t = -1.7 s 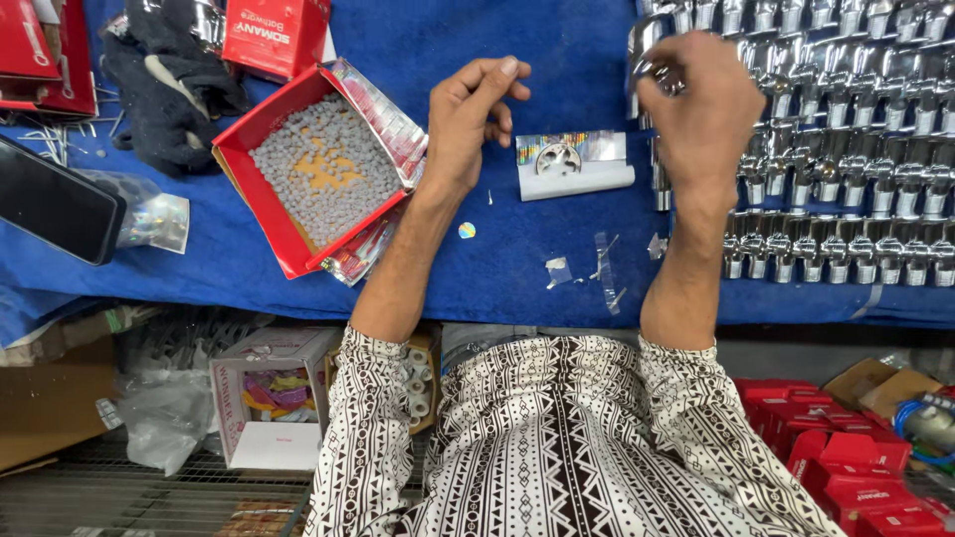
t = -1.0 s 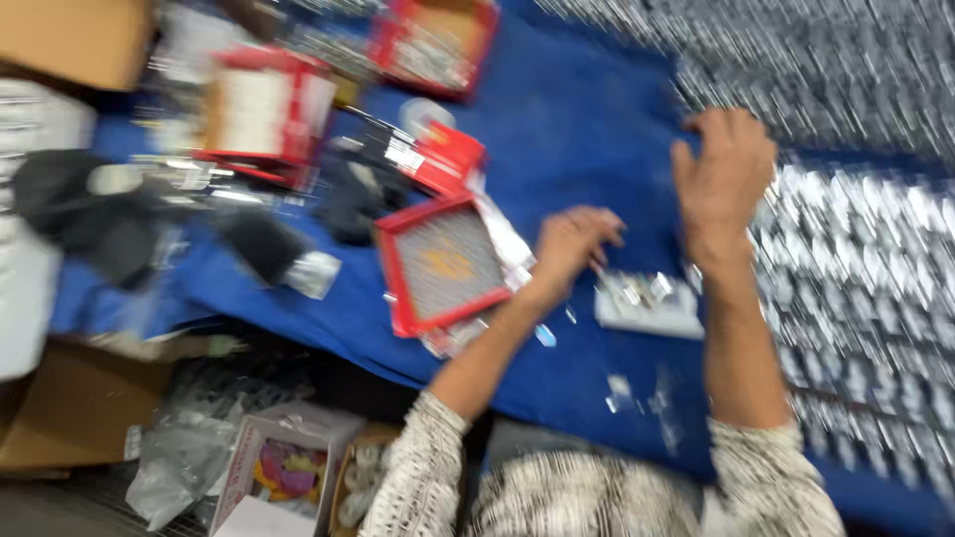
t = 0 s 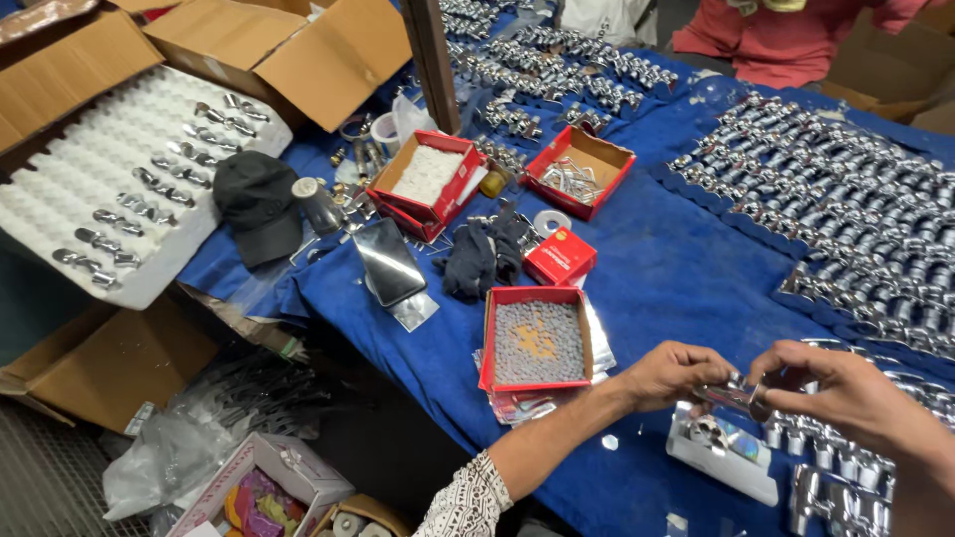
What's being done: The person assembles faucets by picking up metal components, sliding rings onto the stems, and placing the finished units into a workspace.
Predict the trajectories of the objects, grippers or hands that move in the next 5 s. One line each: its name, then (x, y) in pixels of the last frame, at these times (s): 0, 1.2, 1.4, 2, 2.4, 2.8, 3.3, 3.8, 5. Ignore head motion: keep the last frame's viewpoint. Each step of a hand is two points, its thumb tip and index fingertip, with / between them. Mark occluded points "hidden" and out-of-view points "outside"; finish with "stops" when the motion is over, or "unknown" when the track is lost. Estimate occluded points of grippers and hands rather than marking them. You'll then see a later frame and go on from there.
chrome angle faucet with flat lever: (731, 397) (748, 367) (728, 373) (721, 368) (725, 375) (732, 377) (732, 376) (719, 383) (721, 387)
left hand: (718, 373)/(731, 381) (641, 332)/(637, 324) (617, 341)/(608, 340) (503, 292)/(499, 300) (606, 325)/(603, 322) (702, 389)/(705, 375) (702, 387)/(706, 375) (700, 385)/(706, 372) (711, 387)/(727, 372)
right hand: (757, 390)/(754, 378) (723, 394)/(752, 372) (705, 393)/(730, 369) (699, 390)/(717, 365) (707, 397)/(724, 367) (717, 392)/(724, 375) (714, 390)/(725, 371) (698, 391)/(721, 375) (691, 396)/(724, 381)

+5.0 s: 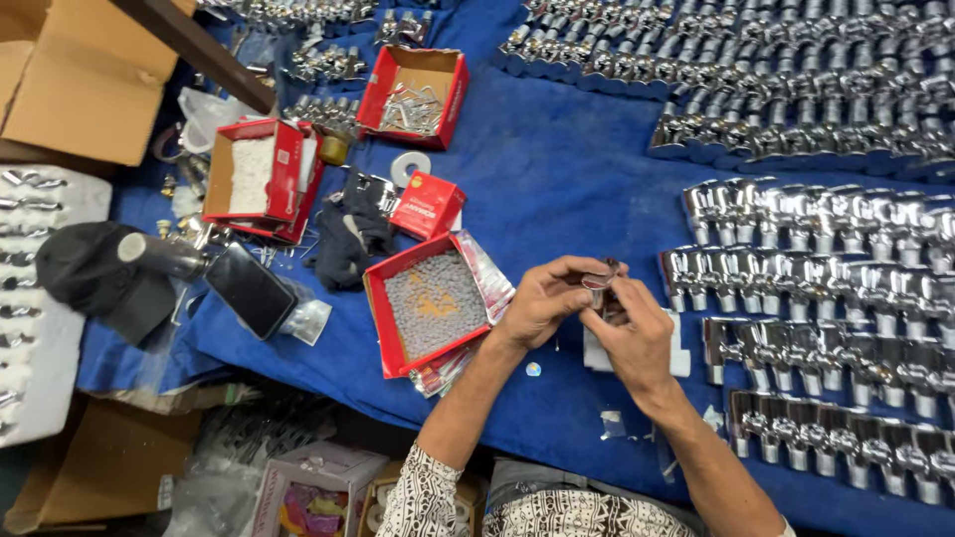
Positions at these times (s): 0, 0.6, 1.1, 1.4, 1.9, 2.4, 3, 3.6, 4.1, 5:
chrome angle faucet with flat lever: (603, 286) (603, 289) (603, 287) (604, 286) (605, 287) (605, 286) (639, 282) (601, 269) (617, 272) (616, 270)
left hand: (589, 295)/(604, 269) (585, 297)/(600, 273) (588, 293)/(599, 271) (587, 297)/(597, 275) (589, 294)/(600, 274) (590, 290)/(600, 273) (599, 302)/(617, 272) (591, 284)/(611, 279) (605, 289)/(626, 285) (611, 296)/(609, 289)
right hand: (581, 305)/(604, 280) (582, 304)/(604, 277) (581, 304)/(599, 276) (580, 303)/(602, 275) (583, 304)/(601, 275) (584, 301)/(601, 274) (635, 300)/(627, 275) (680, 320)/(679, 310) (660, 321)/(662, 305) (699, 315)/(705, 310)

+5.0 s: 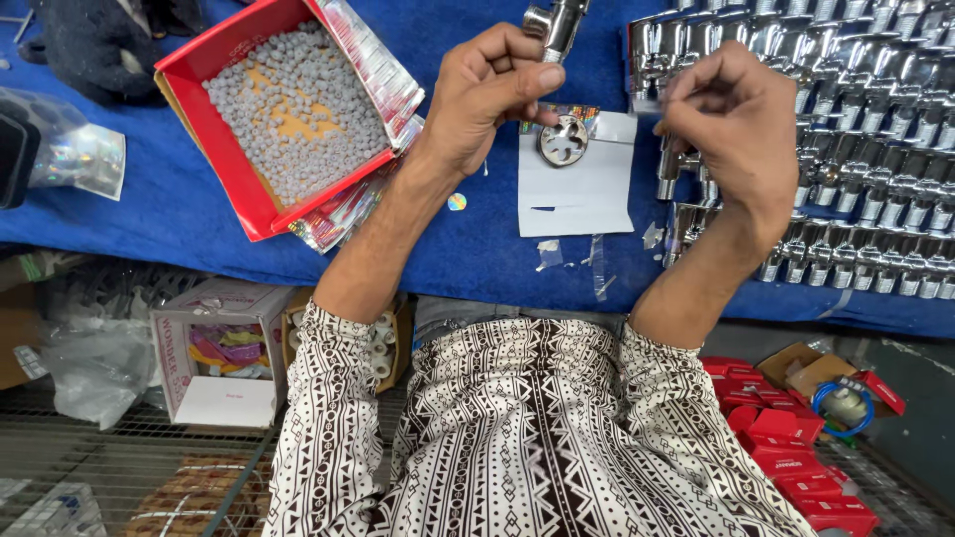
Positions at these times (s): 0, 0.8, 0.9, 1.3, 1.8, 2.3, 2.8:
chrome angle faucet with flat lever: (560, 27) (590, 47) (589, 52) (582, 45) (569, 27) (551, 38) (548, 36)
small hologram sticker: hidden hidden hidden hidden outside (661, 8) (562, 69)
left hand: (551, 75)/(547, 63) (571, 106)/(583, 91) (570, 109)/(583, 93) (568, 100)/(577, 89) (547, 68)/(582, 69) (534, 76)/(567, 86) (528, 78)/(564, 59)
right hand: (668, 98)/(677, 90) (609, 80)/(611, 63) (608, 79)/(610, 56) (603, 90)/(606, 37) (687, 49)/outside (678, 54)/(711, 0) (609, 88)/(623, 20)

